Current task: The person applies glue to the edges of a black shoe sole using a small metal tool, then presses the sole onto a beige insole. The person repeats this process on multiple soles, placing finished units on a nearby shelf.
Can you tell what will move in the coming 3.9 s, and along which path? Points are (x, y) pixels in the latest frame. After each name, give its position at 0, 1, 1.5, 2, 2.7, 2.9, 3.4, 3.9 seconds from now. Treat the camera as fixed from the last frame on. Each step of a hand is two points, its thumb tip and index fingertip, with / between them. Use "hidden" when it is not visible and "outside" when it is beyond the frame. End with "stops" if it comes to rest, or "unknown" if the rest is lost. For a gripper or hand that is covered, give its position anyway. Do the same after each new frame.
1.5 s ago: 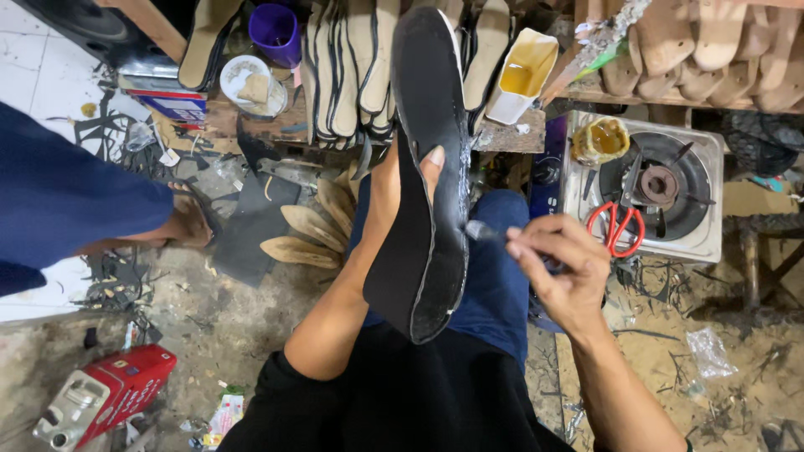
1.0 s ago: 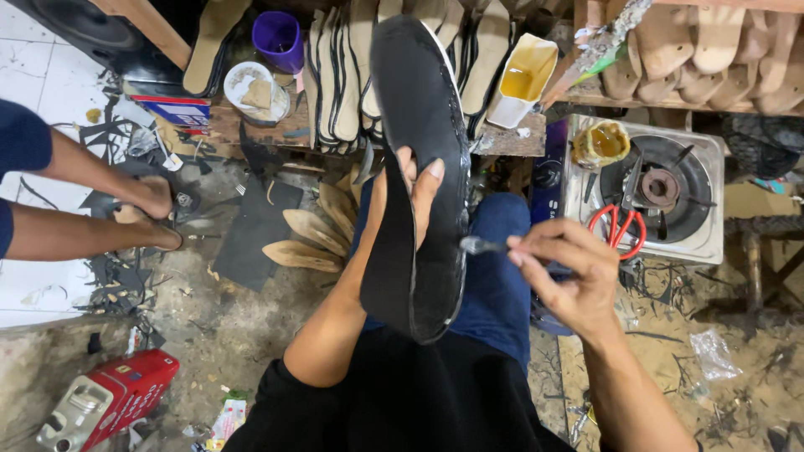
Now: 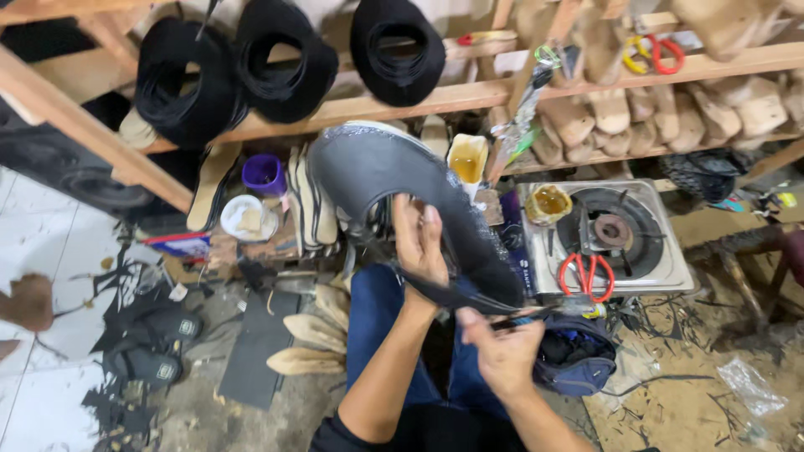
black shoe upper: (397, 53) (397, 53) (397, 53) (402, 73) (426, 251) (446, 300) (401, 356) (403, 338)
small glue brush: (515, 320) outside (552, 262) (533, 291) (550, 275) (527, 265) (518, 274) (520, 263)
left hand: (430, 213)/(410, 184) (347, 333)/(337, 308) (355, 222)/(354, 207) (397, 67)/(367, 78) (430, 270)/(407, 257) (457, 288)/(450, 292) (445, 285)/(442, 269) (473, 290)/(446, 257)
right hand: (462, 305)/(478, 291) outside (517, 269)/(523, 251) (505, 301)/(506, 284) (511, 280)/(515, 261) (492, 277)/(492, 265) (489, 282)/(485, 271) (487, 282)/(487, 269)

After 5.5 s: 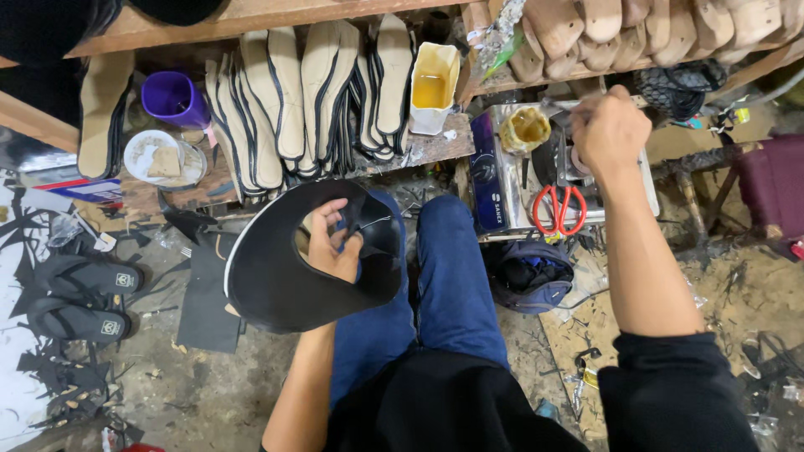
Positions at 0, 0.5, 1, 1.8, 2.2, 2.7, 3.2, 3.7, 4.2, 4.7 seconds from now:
black shoe upper: (314, 257) (321, 234) (331, 247) (336, 235) (344, 225) (347, 222) (372, 242) (358, 233) (328, 230) (344, 238)
small glue brush: (572, 117) (676, 71) (405, 220) (400, 207) (394, 226) (406, 214) (409, 232) (410, 221) (393, 212) (401, 251)
left hand: (360, 234)/(343, 200) (364, 225)/(347, 193) (358, 230)/(346, 196) (363, 231)/(352, 198) (364, 230)/(354, 198) (365, 227)/(359, 197) (366, 234)/(359, 194) (368, 229)/(358, 191) (358, 232)/(349, 194) (343, 236)/(346, 198)
right hand: (571, 117)/(571, 118) (693, 127)/(702, 101) (412, 232)/(405, 219) (417, 228)/(403, 214) (419, 232)/(401, 223) (428, 228)/(406, 215) (442, 250)/(428, 240) (438, 240)/(412, 223) (408, 227)/(396, 216) (422, 256)/(407, 250)

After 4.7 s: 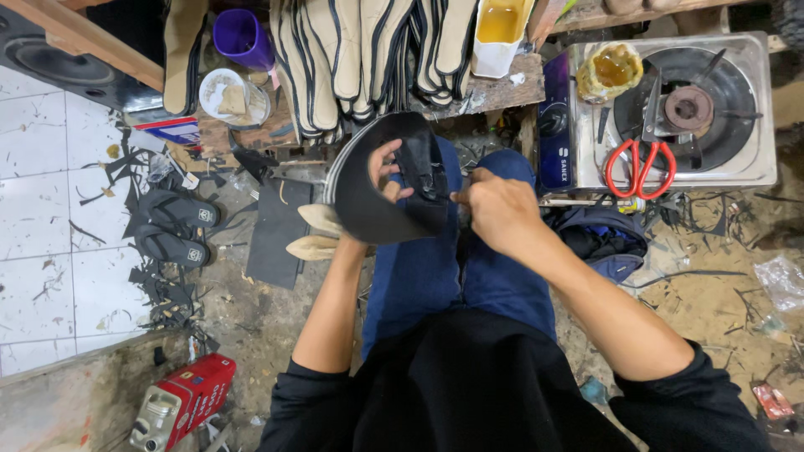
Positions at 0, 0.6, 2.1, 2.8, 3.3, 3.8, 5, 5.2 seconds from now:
black shoe upper: (389, 180) (407, 162) (429, 213) (459, 249) (474, 255) (417, 203) (351, 223) (323, 196)
small glue brush: (446, 197) (469, 193) (467, 160) (474, 159) (490, 180) (502, 130) (529, 6) outside
left hand: (390, 179)/(396, 140) (410, 188)/(401, 148) (445, 207)/(445, 208) (439, 197)/(415, 231) (454, 200)/(458, 198) (428, 177)/(420, 168) (366, 172)/(372, 171) (361, 173)/(363, 164)
right hand: (467, 204)/(453, 197) (499, 204)/(482, 197) (451, 198)/(459, 194) (450, 207)/(467, 186) (471, 214)/(482, 206) (510, 159)/(504, 148) (513, 6)/(525, 4) (552, 4)/(560, 11)

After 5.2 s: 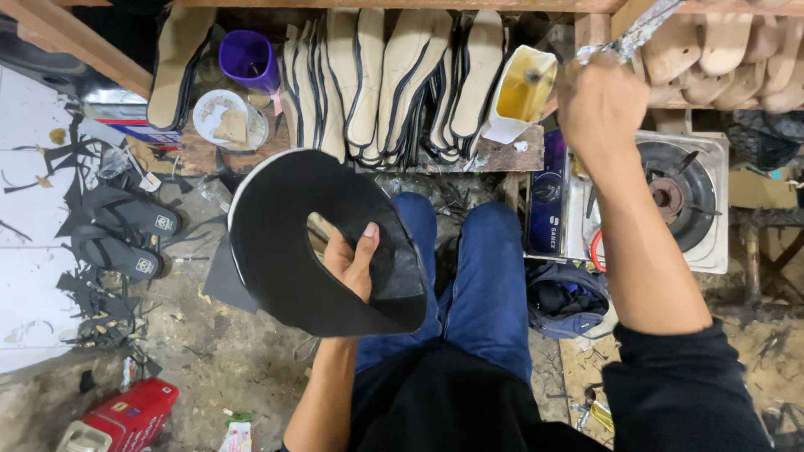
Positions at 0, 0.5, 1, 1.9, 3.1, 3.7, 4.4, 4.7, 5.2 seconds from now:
black shoe upper: (327, 247) (403, 179) (428, 215) (423, 315) (415, 306) (346, 362) (418, 313) stops
small glue brush: (550, 75) (549, 206) (526, 235) (497, 271) (504, 280) (531, 254) (562, 224) (531, 256) (513, 251)
left hand: (370, 230)/(371, 218) (425, 227)/(438, 221) (436, 258)/(438, 250) (403, 243)/(381, 260) (345, 218)/(347, 213) (396, 268)/(358, 216) (426, 217)/(433, 203) (421, 210)/(430, 194) (424, 233)/(438, 221)
right hand: (566, 94)/(571, 101) (546, 213)/(549, 196) (533, 247)/(538, 233) (521, 286)/(521, 272) (535, 284)/(529, 271) (522, 82)/(531, 70) (552, 224)/(557, 205) (528, 263)/(533, 247) (516, 268)/(517, 250)

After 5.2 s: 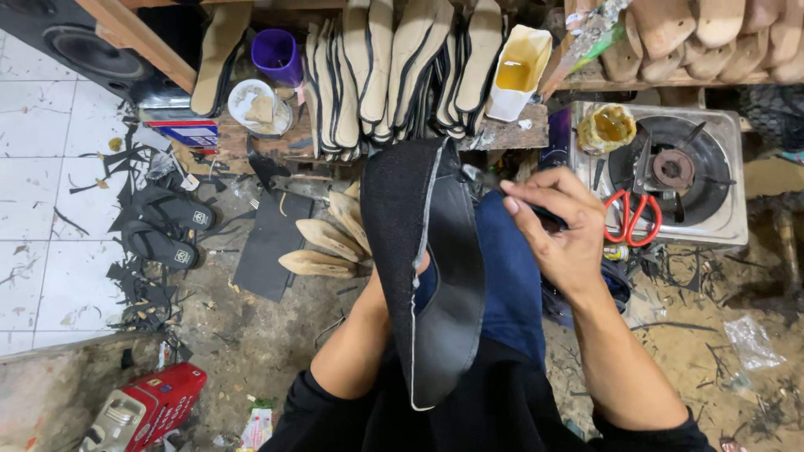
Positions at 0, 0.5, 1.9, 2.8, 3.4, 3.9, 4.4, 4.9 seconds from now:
black shoe upper: (423, 270) (439, 236) (409, 245) (367, 249) (401, 226) (395, 235) (359, 240) (358, 252)
small glue brush: (505, 190) (539, 208) (508, 198) (533, 185) (550, 175) (523, 201) (530, 213) (554, 89)
left hand: (428, 191)/(441, 183) (428, 170)/(441, 157) (442, 203)/(442, 199) (404, 232)/(400, 214) (441, 207)/(448, 210) (430, 215)/(439, 212) (400, 200)/(407, 195) (411, 224)/(414, 206)
right hand: (509, 206)/(508, 188) (481, 230)/(489, 207) (521, 215)/(521, 195) (528, 82)/(539, 73) (544, 176)/(545, 161) (533, 209)/(531, 194) (542, 211)/(542, 200) (567, 108)/(573, 95)

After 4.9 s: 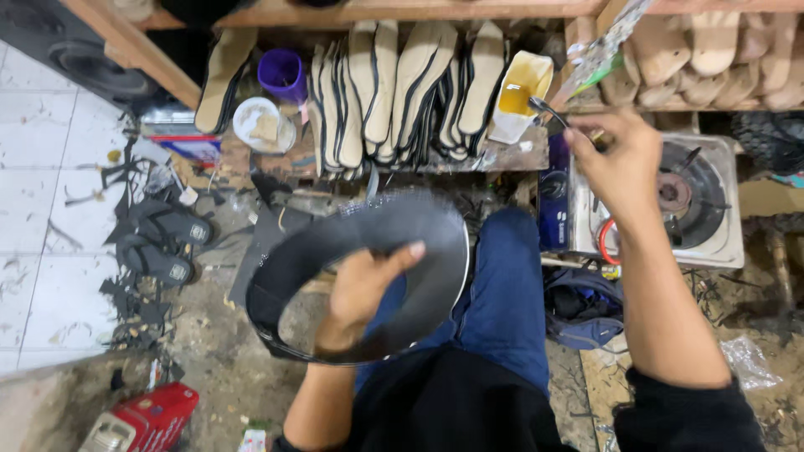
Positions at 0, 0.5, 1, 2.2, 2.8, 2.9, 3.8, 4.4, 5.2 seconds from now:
black shoe upper: (361, 276) (331, 286) (375, 265) (378, 261) (412, 269) (424, 274) (416, 229) (422, 220) (400, 231)
small glue brush: (555, 117) (561, 149) (568, 187) (533, 226) (516, 231) (512, 221) (514, 236) (498, 285) (525, 205)
left hand: (415, 249)/(417, 230) (374, 251)/(386, 242) (420, 239)/(434, 227) (422, 236)/(424, 240) (434, 231)/(424, 253) (441, 234)/(444, 237) (444, 236)/(425, 206) (408, 209)/(396, 164) (457, 258)/(456, 211)
right hand: (568, 136)/(574, 123) (544, 87)/(549, 89) (553, 193)/(554, 180) (538, 242)/(537, 226) (519, 239)/(522, 224) (517, 238)/(520, 225) (515, 248)/(516, 233) (503, 286)/(503, 276) (534, 216)/(537, 203)

